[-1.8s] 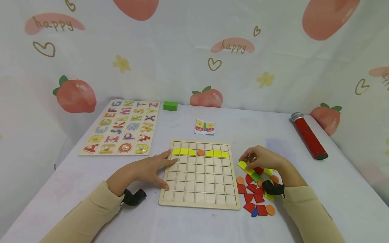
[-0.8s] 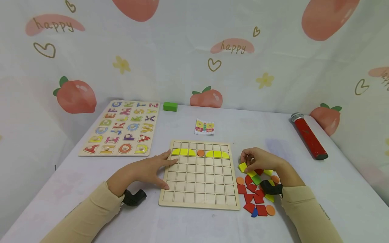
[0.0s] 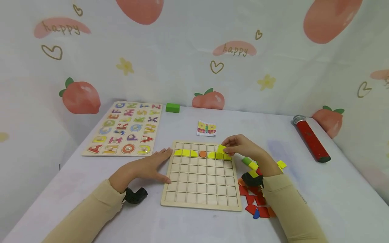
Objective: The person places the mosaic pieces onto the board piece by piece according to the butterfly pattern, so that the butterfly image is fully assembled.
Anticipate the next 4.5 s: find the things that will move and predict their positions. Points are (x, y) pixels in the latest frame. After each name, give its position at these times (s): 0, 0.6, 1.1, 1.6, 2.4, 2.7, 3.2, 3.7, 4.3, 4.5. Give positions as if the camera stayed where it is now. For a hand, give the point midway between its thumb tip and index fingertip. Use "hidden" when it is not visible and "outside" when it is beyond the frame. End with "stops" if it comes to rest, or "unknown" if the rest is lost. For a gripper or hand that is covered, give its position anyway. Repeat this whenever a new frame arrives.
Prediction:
yellow square tile: (222, 149) (185, 152) (176, 159) stops
orange round tile: (277, 181) (277, 181) (277, 181) (277, 181) (277, 181) (277, 181) (278, 181) (278, 181) (269, 174) (261, 170)
right hand: (221, 149) (185, 153) (175, 158) (178, 159) (235, 157) (254, 162) (273, 177) (276, 182) (267, 173) (258, 170)

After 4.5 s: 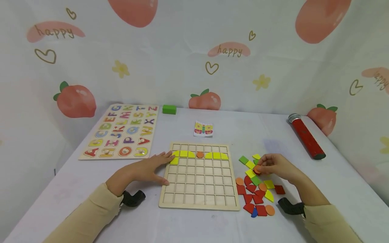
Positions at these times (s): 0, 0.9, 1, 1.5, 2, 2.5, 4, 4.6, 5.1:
orange round tile: (258, 169) (202, 155) (197, 154) (183, 159) stops
yellow square tile: (278, 162) (278, 162) (278, 162) (278, 162) (278, 162) (278, 162) (277, 162) (279, 161) (272, 156)
right hand: (255, 169) (201, 155) (195, 154) (181, 159) (180, 160) (184, 159) (276, 162) (277, 163) (270, 154)

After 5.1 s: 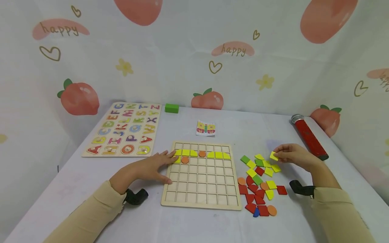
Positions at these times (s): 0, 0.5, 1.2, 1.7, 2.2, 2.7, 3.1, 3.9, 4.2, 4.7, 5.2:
yellow square tile: (274, 156) (241, 154) (198, 156) (194, 160) stops
green square tile: (245, 159) (245, 159) (245, 159) (245, 159) (245, 159) (245, 159) (245, 159) (244, 159) (244, 159) (242, 159) (228, 150)
right hand: (272, 155) (239, 153) (197, 156) (192, 159) (193, 160) (200, 159) (224, 153) (244, 159) (244, 160) (243, 158) (227, 148)

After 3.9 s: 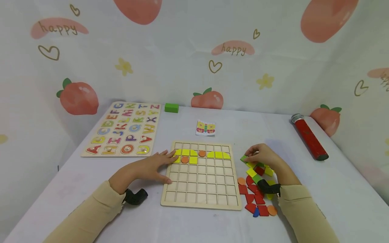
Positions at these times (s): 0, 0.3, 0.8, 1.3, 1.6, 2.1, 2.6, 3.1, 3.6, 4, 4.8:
green square tile: (244, 159) (244, 159) (242, 159) (228, 150) (212, 149) (202, 160) stops
right hand: (244, 159) (244, 160) (242, 158) (227, 148) (210, 148) (201, 159) (200, 160) (204, 154) (230, 152) (245, 159) (251, 166)

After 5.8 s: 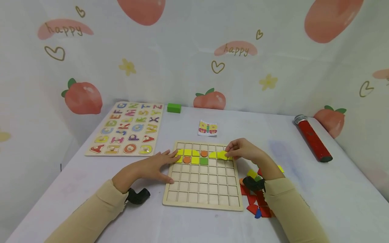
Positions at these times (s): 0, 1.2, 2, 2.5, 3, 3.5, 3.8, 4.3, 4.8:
yellow square tile: (222, 156) (212, 162) stops
orange round tile: (242, 182) (242, 182) (242, 182) (243, 181) (244, 181) (239, 169) (227, 163) (221, 162) (221, 163)
right hand: (225, 156) (213, 161) (236, 176) (240, 182) (241, 182) (236, 169) (225, 162) (221, 163) (226, 159)

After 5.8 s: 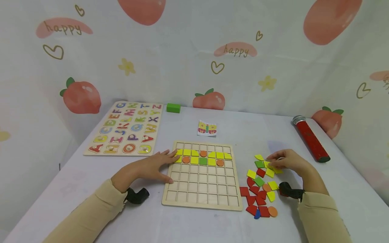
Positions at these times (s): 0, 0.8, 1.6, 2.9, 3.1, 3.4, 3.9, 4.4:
yellow square tile: (267, 164) (268, 164) (255, 159) (229, 163) stops
right hand: (266, 163) (267, 167) (255, 158) (229, 162) (234, 159) (247, 156) (258, 156) (258, 158)

